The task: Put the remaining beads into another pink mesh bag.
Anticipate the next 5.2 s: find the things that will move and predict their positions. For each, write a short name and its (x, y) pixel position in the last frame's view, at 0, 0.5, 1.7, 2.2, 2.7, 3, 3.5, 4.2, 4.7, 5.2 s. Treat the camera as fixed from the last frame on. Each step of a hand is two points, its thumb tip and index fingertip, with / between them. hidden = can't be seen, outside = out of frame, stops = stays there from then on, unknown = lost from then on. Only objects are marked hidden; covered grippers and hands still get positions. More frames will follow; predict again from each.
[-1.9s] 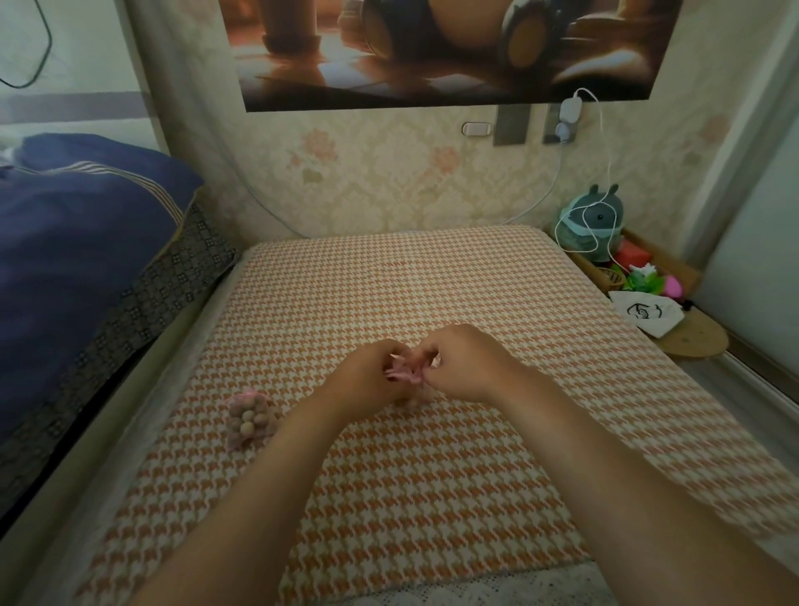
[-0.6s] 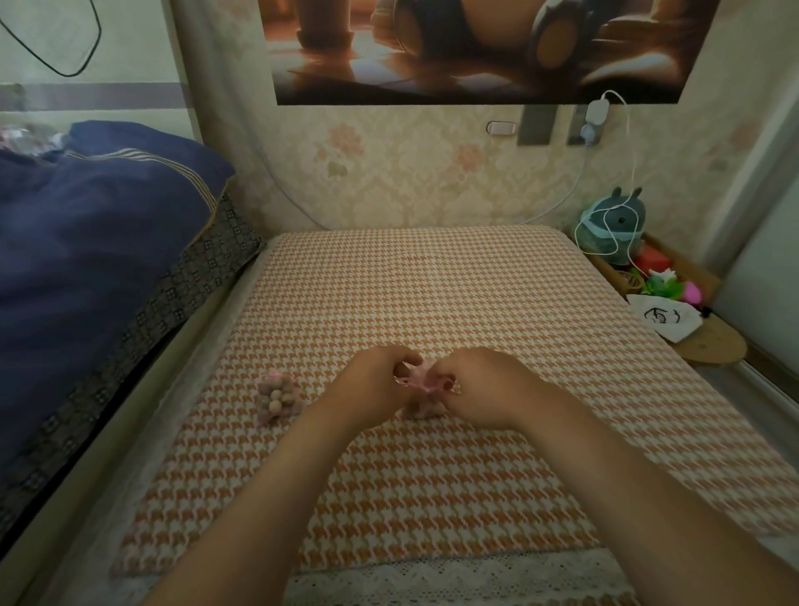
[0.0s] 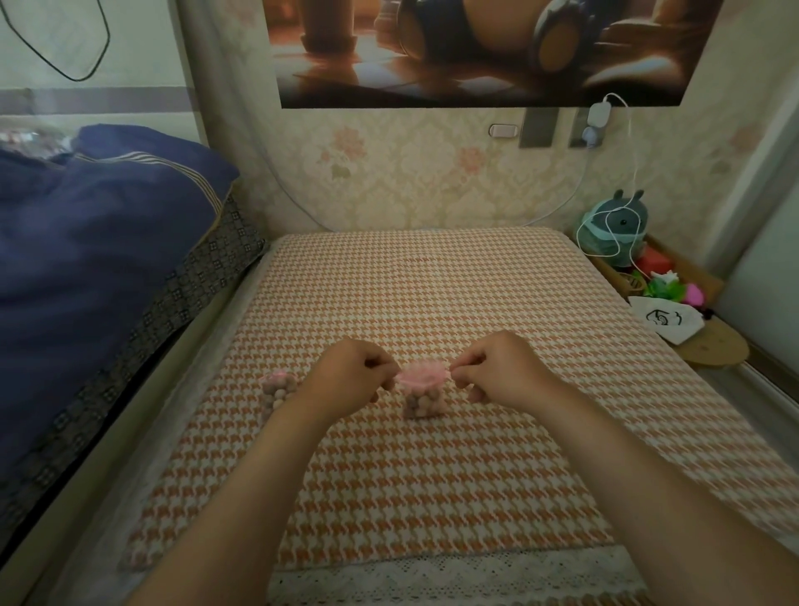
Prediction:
pink mesh bag of beads: (423, 392) (419, 388) (419, 407) (421, 412) (419, 400) (424, 386) (418, 384) (415, 389) (415, 402) (416, 405)
left hand: (393, 364)/(394, 378) (362, 359)/(369, 375) (435, 361)/(438, 379) (422, 356)/(424, 374) (403, 363)/(408, 365) (423, 378)/(413, 382) (413, 361)/(396, 386) (413, 362)/(411, 378) (411, 378)/(414, 376) (419, 377)/(409, 356)
right hand: (457, 371)/(452, 374) (473, 378)/(479, 387) (431, 356)/(431, 348) (405, 373)/(419, 372) (428, 368)/(430, 364) (441, 367)/(437, 376) (419, 374)/(416, 374) (415, 378)/(410, 382) stops

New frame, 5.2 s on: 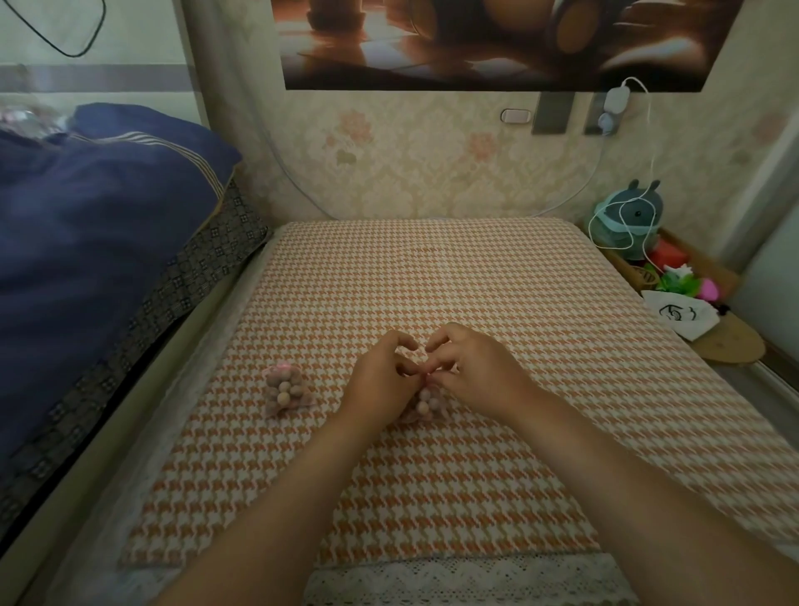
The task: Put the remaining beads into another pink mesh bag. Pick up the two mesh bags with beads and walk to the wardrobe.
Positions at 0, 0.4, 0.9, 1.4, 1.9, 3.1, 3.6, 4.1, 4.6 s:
pink mesh bag of beads: (426, 401) (431, 410) (435, 410) (438, 417) (438, 423) (437, 400) (438, 401) (403, 404) (506, 392)
pink mesh bag of beads: (286, 390) (286, 390) (286, 390) (286, 390) (286, 390) (286, 390) (286, 390) (366, 387) (450, 383)
left hand: (429, 371)/(419, 350) (440, 380)/(433, 352) (432, 375)/(443, 364) (429, 380)/(441, 367) (438, 392)/(441, 396) (401, 371)/(406, 382) (417, 374)/(418, 370) (305, 377)/(297, 369) (458, 392)/(447, 394)
right hand: (426, 376)/(419, 373) (436, 375)/(431, 371) (440, 388)/(437, 385) (445, 386)/(445, 399) (446, 392)/(441, 406) (453, 388)/(454, 396) (431, 392)/(434, 379) (404, 399)/(395, 390) (500, 373)/(505, 367)

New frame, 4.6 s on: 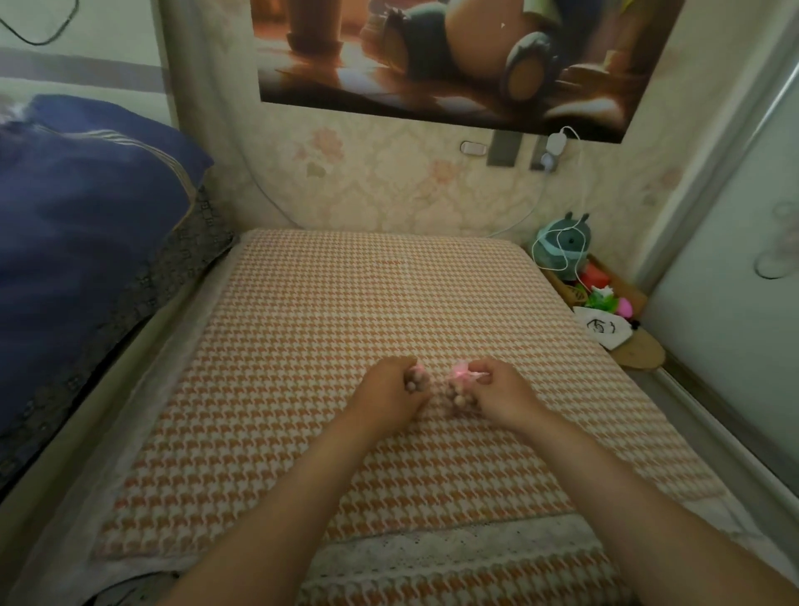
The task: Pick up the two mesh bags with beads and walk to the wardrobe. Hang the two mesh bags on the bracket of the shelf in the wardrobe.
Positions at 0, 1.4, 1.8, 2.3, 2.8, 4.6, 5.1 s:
pink mesh bag of beads: (463, 389) outside outside hidden hidden hidden hidden
pink mesh bag of beads: (417, 380) outside outside hidden hidden hidden hidden
left hand: (423, 389)/(413, 390) outside outside unknown
right hand: (459, 372)/(463, 368) outside outside unknown

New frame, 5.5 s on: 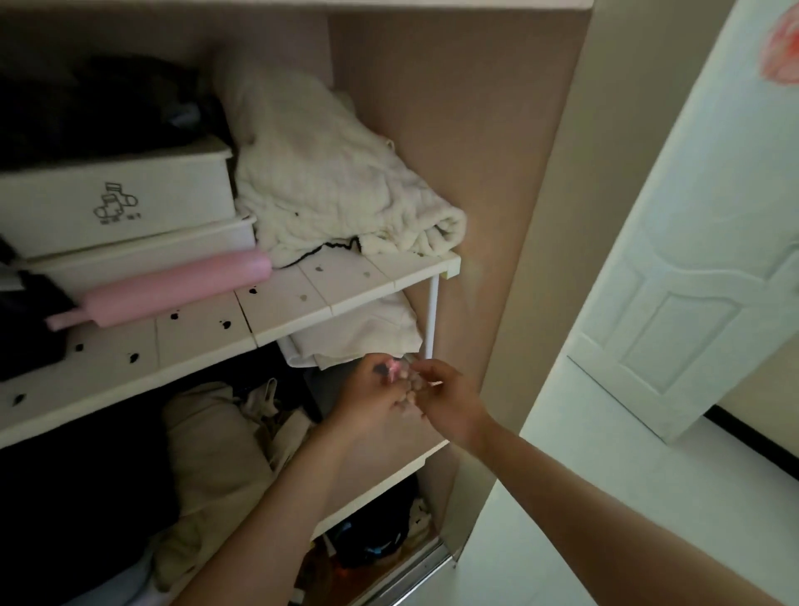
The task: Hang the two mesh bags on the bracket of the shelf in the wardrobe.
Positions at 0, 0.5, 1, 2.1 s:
pink mesh bag of beads: (402, 380) (500, 247) outside outside
left hand: (404, 387)/(400, 373) (530, 239)/(510, 214) outside (518, 11)/outside
right hand: (417, 391)/(405, 375) (492, 286)/(501, 227) outside outside

